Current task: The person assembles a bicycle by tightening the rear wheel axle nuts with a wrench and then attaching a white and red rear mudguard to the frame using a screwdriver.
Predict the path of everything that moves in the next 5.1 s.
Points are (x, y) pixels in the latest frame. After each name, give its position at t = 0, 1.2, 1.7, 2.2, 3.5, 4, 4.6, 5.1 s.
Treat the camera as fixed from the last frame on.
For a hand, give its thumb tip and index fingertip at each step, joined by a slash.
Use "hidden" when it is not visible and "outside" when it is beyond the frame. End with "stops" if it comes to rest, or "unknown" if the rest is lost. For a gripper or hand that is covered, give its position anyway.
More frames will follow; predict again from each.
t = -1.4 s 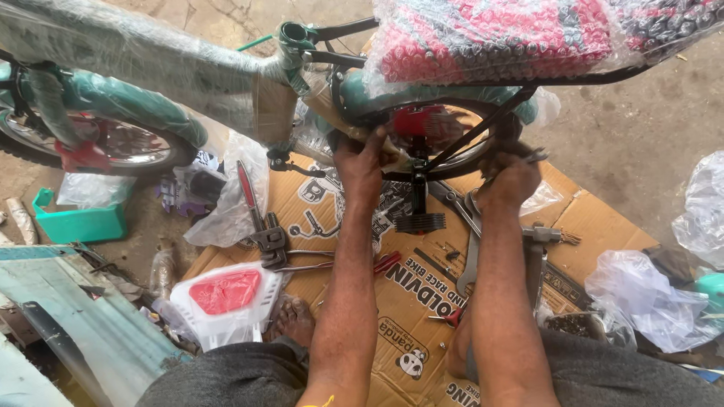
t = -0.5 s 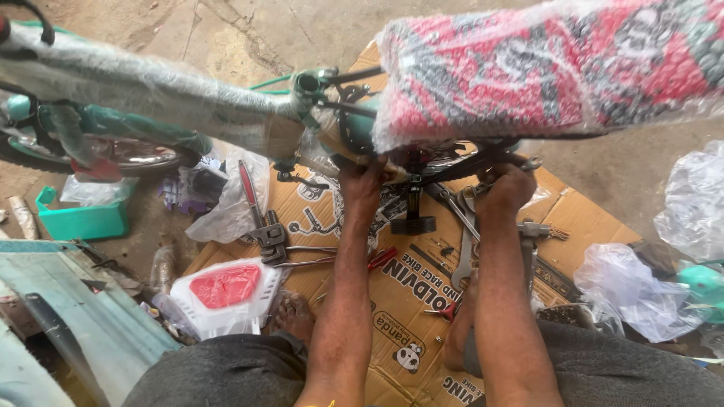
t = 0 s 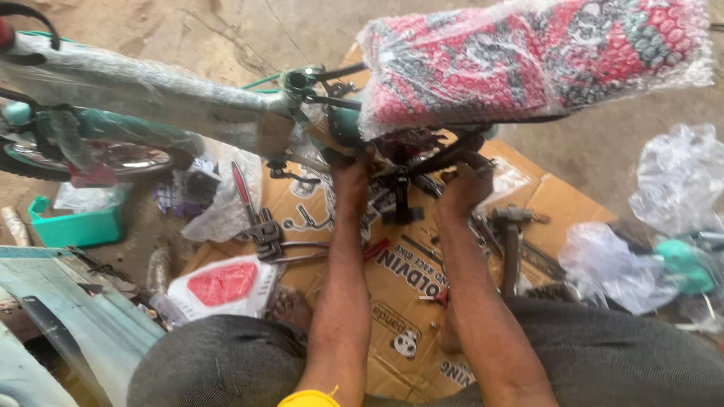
teal children's bicycle in plastic wrap: (285, 122) (288, 109) (288, 113) (290, 113) (289, 100) (287, 103) (267, 87) (310, 90)
red screwdriver: (376, 250) (417, 186) (401, 185) (405, 177) (409, 188) (370, 238) stops
small steel wrench: (484, 166) (450, 207) (422, 208) hidden (409, 208) (404, 207) (446, 60) (518, 62)
left hand: (369, 144)/(367, 146) (370, 137)/(375, 137) (370, 142)/(371, 132) (369, 143)/(373, 133) (375, 123)/(378, 128) (377, 124)/(375, 135) (432, 134)/(424, 132) (434, 126)/(429, 131)
right hand: (459, 164)/(463, 155) (436, 228)/(447, 209) (403, 221)/(420, 208) (432, 216)/(420, 187) (408, 233)/(421, 202) (402, 217)/(413, 206) (436, 52)/(445, 48) (482, 64)/(470, 70)

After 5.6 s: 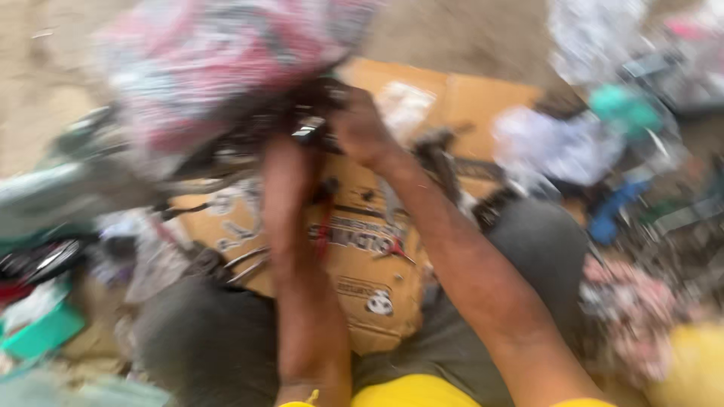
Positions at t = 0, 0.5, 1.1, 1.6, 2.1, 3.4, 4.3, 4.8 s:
teal children's bicycle in plastic wrap: (119, 181) (286, 135) (69, 195) (71, 219) stops
small steel wrench: (414, 43) (504, 71) (338, 102) (265, 143) (208, 220) (326, 187) hidden hidden
white and red plastic guard with two metal struts: (127, 399) (127, 399) (127, 399) (127, 399) (127, 399) (215, 333) (272, 222) (330, 207)
clear plastic bag: outside outside outside outside outside (205, 341) (292, 222) (334, 210)
left hand: (313, 129)/(303, 117) (480, 97)/(482, 82) (291, 161)/(297, 130) (247, 161)/(231, 152) (141, 244)/(143, 229) (230, 325)/(211, 307) (195, 184)/(221, 181) (309, 224)/(300, 208)
right hand: (323, 106)/(306, 93) (499, 74)/(491, 58) (316, 114)/(307, 115) (238, 149)/(237, 146) (177, 224)/(177, 221) (334, 196)/(326, 184) (334, 152)/(307, 170) (334, 161)/(332, 158)

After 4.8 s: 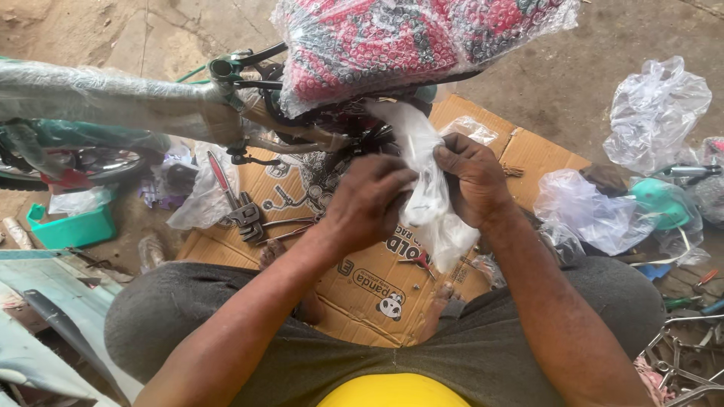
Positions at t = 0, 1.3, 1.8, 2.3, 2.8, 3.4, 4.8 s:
white and red plastic guard with two metal struts: (425, 187) (430, 172) (414, 214) (437, 189) (386, 201) (408, 203) (505, 157)
clear plastic bag: (428, 190) (430, 175) (415, 211) (437, 190) (389, 196) (410, 197) (517, 136)
left hand: (409, 192)/(410, 175) (416, 184)/(413, 185) (400, 188)/(403, 181) (422, 203)/(412, 206) (392, 179)/(386, 178) (421, 201)/(394, 203) (372, 223)/(365, 215)
right hand: (440, 150)/(437, 148) (450, 148)/(449, 128) (446, 169)/(440, 155) (472, 135)/(471, 131) (436, 172)/(429, 158) (410, 182)/(416, 170) (516, 109)/(513, 107)

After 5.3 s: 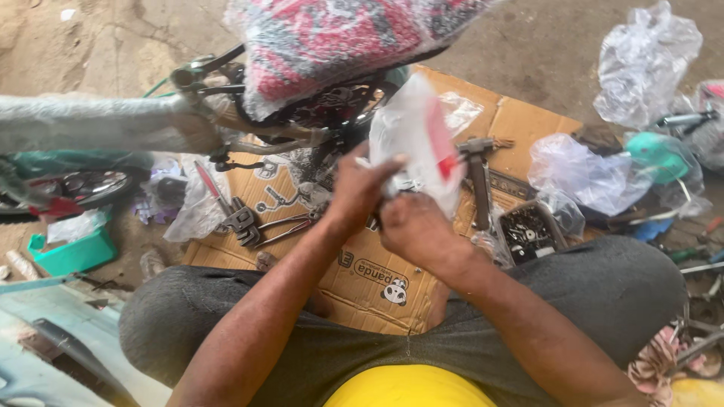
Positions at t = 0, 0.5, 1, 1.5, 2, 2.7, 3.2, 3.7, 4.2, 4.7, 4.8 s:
white and red plastic guard with two metal struts: (421, 147) (386, 178) (370, 187) (410, 174) (443, 177) (458, 172) (553, 208) (465, 208) (405, 189) (358, 204) (359, 201)
clear plastic bag: (414, 141) (383, 181) (370, 187) (413, 140) (423, 195) (418, 184) (466, 125) (536, 127) (448, 136) (420, 150) (414, 149)
left hand: (394, 160)/(391, 143) (338, 133)/(343, 140) (335, 124)/(356, 132) (400, 197)/(391, 150) (402, 199)/(379, 191) (370, 180)/(376, 165) (475, 177)/(478, 171) (450, 167)/(442, 169) (393, 168)/(390, 143) (334, 167)/(336, 138) (333, 165)/(336, 136)
right hand: (390, 213)/(389, 207) (406, 189)/(406, 152) (366, 192)/(371, 170) (410, 144)/(416, 139) (484, 86)/(487, 102) (547, 68)/(513, 97) (515, 121)/(513, 144) (467, 126)/(474, 145) (457, 111)/(440, 123) (429, 174)/(431, 121) (428, 171)/(428, 144)

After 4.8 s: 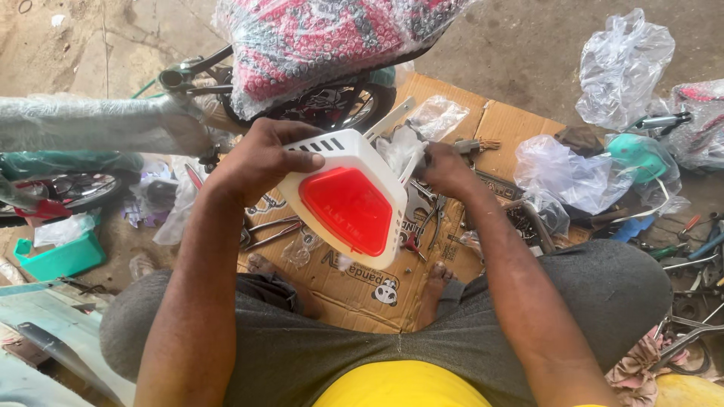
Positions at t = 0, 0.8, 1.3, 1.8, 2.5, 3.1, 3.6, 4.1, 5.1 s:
white and red plastic guard with two metal struts: (346, 200) (391, 176) (389, 205) (374, 218) (374, 204) (380, 242) (373, 238) (363, 226) (359, 258)
clear plastic bag: (402, 150) (524, 174) (456, 145) stops
left hand: (320, 164)/(324, 137) (347, 155)/(353, 129) (359, 148)/(350, 123) (344, 149)/(344, 151) (340, 128)/(341, 111) (359, 130)/(359, 101) (374, 134)/(374, 108) (371, 137)/(374, 119) (353, 136)/(358, 119)
right hand: (416, 171)/(416, 145) (540, 105)/(527, 108) (425, 159)/(422, 151) (408, 154)/(403, 132) (410, 146)/(408, 133) (377, 116)/(361, 124) (394, 101)/(375, 111) (389, 110)/(375, 105) (381, 120)/(365, 115)

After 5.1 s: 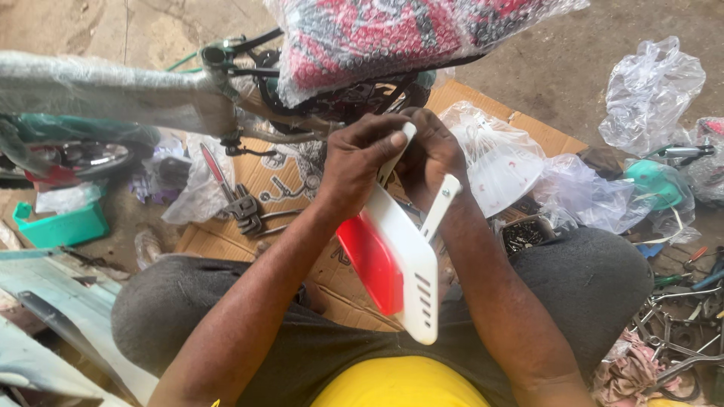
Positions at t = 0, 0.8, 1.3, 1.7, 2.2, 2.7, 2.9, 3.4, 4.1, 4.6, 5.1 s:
white and red plastic guard with two metal struts: (387, 260) (385, 257) (382, 258) (387, 253) (362, 231) (375, 231) (386, 223) (386, 216) (361, 210) (384, 220) (371, 227)
left hand: (397, 135)/(402, 118) (389, 138)/(395, 123) (390, 141)/(397, 125) (389, 140)/(390, 126) (397, 149)/(395, 133) (389, 155)/(383, 143) (392, 156)/(383, 150) (393, 159)/(389, 157) (374, 143)/(366, 138) (384, 139)/(379, 127) (385, 135)/(388, 128)
right hand: (425, 122)/(409, 115) (411, 130)/(399, 125) (413, 128)/(398, 127) (407, 132)/(395, 135) (415, 129)/(397, 130) (398, 132)/(391, 138) (396, 133)/(393, 140) (405, 127)/(398, 134) (424, 121)/(402, 139) (391, 155)/(388, 154) (397, 154)/(389, 155)

